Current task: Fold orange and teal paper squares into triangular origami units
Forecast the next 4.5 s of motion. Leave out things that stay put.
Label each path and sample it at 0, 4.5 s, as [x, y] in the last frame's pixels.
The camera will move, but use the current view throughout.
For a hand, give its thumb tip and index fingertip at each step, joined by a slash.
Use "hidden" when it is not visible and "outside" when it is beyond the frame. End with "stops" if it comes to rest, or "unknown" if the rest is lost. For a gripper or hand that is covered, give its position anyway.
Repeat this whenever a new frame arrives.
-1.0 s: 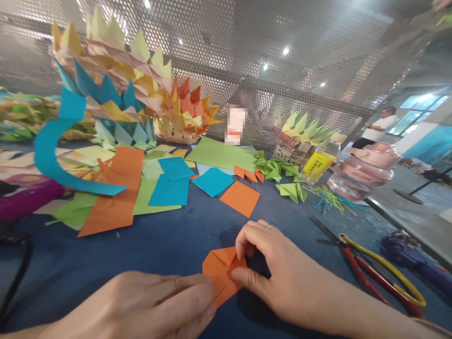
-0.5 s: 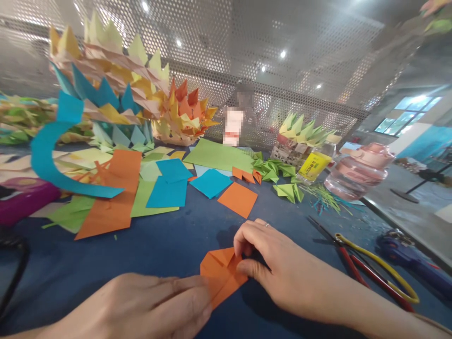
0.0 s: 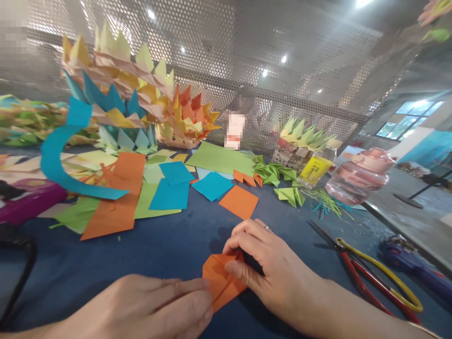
folded orange origami unit: [222, 280] [235, 313]
right hand: [227, 260]/[227, 261] [262, 293]/[249, 307]

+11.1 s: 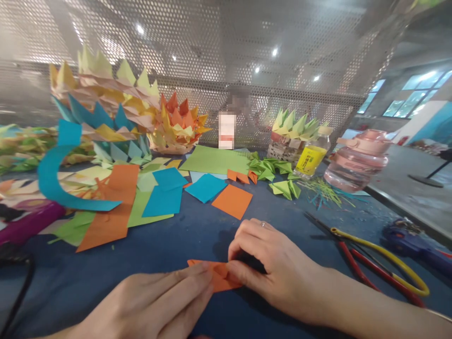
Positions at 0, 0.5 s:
left hand: [202, 332]/[210, 295] [196, 290]/[198, 304]
right hand: [229, 262]/[233, 264] [247, 279]/[224, 293]

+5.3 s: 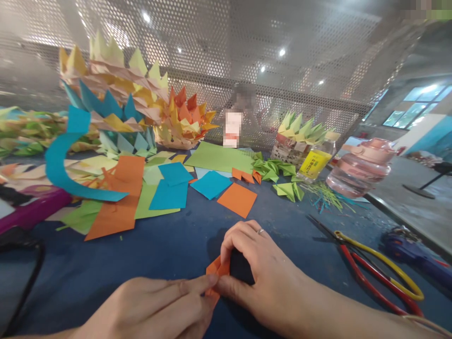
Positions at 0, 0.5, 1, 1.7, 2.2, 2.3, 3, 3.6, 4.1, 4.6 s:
folded orange origami unit: [216, 277] [214, 283] [214, 284] [222, 263] [224, 234] [226, 240] [236, 224] [282, 169] [270, 184] [270, 184]
right hand: [212, 279]/[225, 267] [228, 259]/[224, 264] [222, 259]/[228, 259] [244, 251]/[246, 255] [232, 240]/[233, 253] [229, 244]/[231, 255] [245, 224]/[251, 237] [290, 172]/[286, 183] [280, 180]/[283, 185] [241, 202]/[251, 192]

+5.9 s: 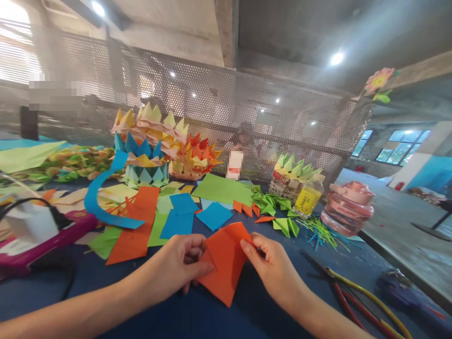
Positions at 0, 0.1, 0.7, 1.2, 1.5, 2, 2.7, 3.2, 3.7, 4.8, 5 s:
orange paper square: [229, 259] [238, 237] [230, 257] [224, 258] [221, 276] [222, 260] [227, 252] [228, 253] [230, 264] [218, 284] [219, 288]
orange paper square: [208, 268] [210, 258] [204, 261] [207, 241] [211, 241] [210, 247] stops
right hand: [241, 239]/[244, 258] [246, 234]/[247, 240] [238, 243]/[238, 230] [250, 264]/[232, 252] [238, 278]/[232, 255] [231, 276]/[232, 245] [238, 263]/[240, 269] [237, 267]/[245, 268] [237, 261]/[248, 250] [232, 279]/[234, 288] [232, 282]/[233, 293]

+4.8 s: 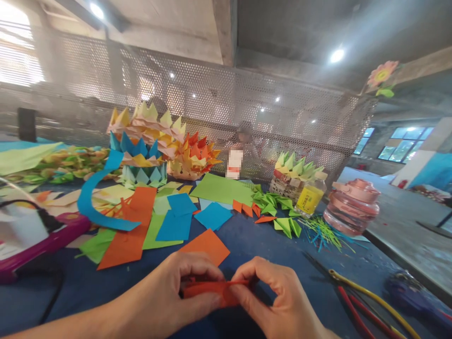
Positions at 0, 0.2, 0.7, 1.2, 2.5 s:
orange paper square: [213, 293] [213, 297] [217, 293] [217, 294] [223, 273]
left hand: [222, 296]/[223, 298] [218, 297]/[205, 321] [218, 302]/[202, 325] [211, 312]/[200, 318] [211, 285]/[199, 292]
right hand: [231, 284]/[233, 294] [230, 287]/[232, 299] [217, 328]/[220, 279] [223, 313]/[223, 277] [236, 281]/[234, 262]

